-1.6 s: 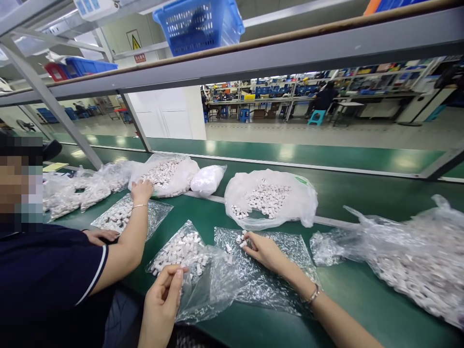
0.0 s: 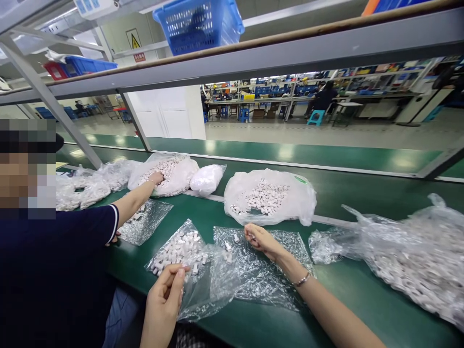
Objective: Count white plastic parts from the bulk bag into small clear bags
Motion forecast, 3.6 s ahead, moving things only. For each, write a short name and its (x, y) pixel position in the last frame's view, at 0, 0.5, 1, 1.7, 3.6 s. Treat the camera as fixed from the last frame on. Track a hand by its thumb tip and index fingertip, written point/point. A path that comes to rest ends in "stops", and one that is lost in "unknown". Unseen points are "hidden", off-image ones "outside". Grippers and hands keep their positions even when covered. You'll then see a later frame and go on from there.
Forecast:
small clear bag of white parts: (190, 267) (190, 266) (187, 268) (184, 272) (161, 250)
small bunch of white plastic parts: (254, 237) (244, 250) hidden hidden hidden
right hand: (246, 226)/(244, 235) (235, 255)/(232, 252) (222, 268)/(217, 271) (241, 237)/(242, 242) unknown

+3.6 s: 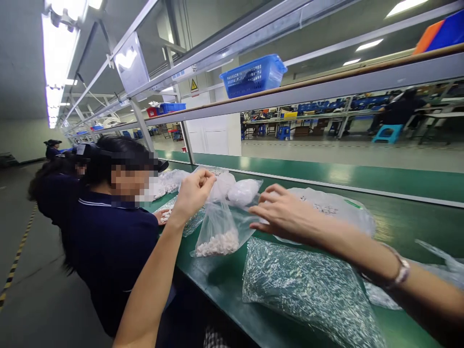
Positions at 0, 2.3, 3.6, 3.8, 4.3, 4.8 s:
small clear bag of white parts: (218, 230) outside outside outside outside outside

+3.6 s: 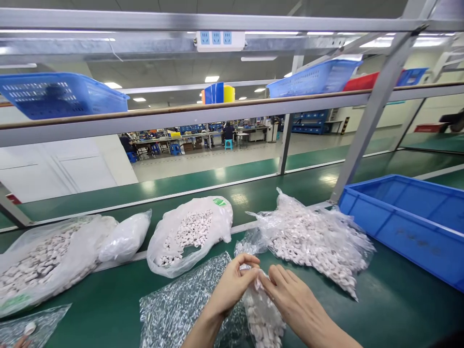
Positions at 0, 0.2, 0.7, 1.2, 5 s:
small clear bag of white parts: (262, 311) (261, 310) (263, 311) (274, 296) (252, 210)
left hand: (259, 268)/(259, 262) (259, 269)/(257, 264) (257, 266)/(254, 270) (273, 237)/(270, 241) outside
right hand: (273, 282)/(259, 278) (275, 283)/(259, 277) (277, 289)/(265, 285) (313, 275)/(309, 273) (188, 219)/(189, 218)

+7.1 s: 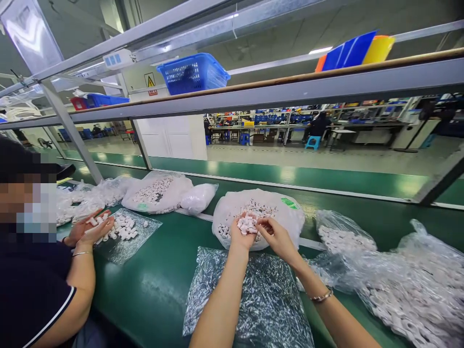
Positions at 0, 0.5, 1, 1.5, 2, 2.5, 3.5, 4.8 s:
large handful of white plastic parts: (247, 224) (232, 260) (228, 293) (245, 287) (245, 286) (251, 291) (246, 289) (244, 290)
left hand: (241, 217)/(244, 214) (223, 252)/(225, 246) (222, 280)/(225, 272) (239, 271)/(242, 264) (240, 270)/(245, 265) (248, 273)/(252, 268) (241, 271)/(246, 266) (240, 272)/(246, 266)
right hand: (258, 227)/(257, 225) (251, 273)/(252, 276) (264, 283)/(263, 285) (272, 270)/(266, 271) (266, 278)/(263, 278) (266, 278)/(262, 277) (262, 283)/(260, 280) (274, 271)/(276, 273)

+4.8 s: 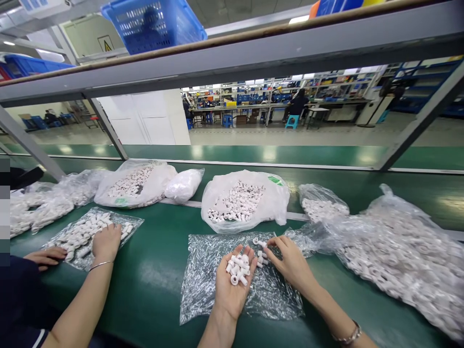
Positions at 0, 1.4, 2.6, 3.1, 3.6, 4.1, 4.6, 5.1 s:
large handful of white plastic parts: (239, 268) (236, 269) (232, 266) (231, 265) (229, 265) (229, 266) (236, 269) (228, 266)
left hand: (233, 252)/(238, 246) (233, 252)/(238, 245) (227, 251)/(232, 242) (229, 250)/(234, 242) (228, 251)/(233, 243) (227, 251)/(233, 242) (235, 251)/(242, 243) (223, 251)/(229, 240)
right hand: (266, 246)/(268, 247) (250, 271)/(248, 271) (247, 271)/(244, 271) (252, 261)/(249, 259) (253, 258)/(252, 255) (252, 260)/(249, 258) (248, 264)/(245, 262) (253, 258)/(252, 254)

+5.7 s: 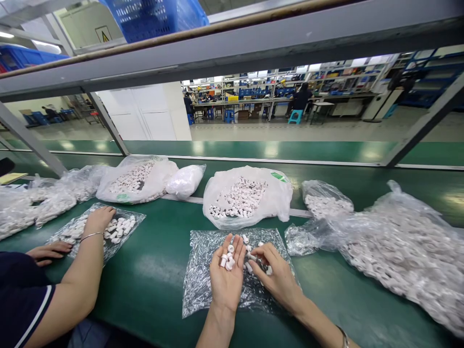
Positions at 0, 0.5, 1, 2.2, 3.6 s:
large handful of white plastic parts: (228, 259) (229, 257) (244, 265) (227, 263) hidden
left hand: (224, 246)/(230, 235) (225, 247)/(230, 236) (241, 250)/(249, 242) (221, 247)/(227, 238) (238, 231)/(240, 220)
right hand: (252, 259)/(251, 257) (252, 261)/(250, 258) (254, 257)/(251, 253) (256, 256)/(253, 253) (246, 205)/(246, 206)

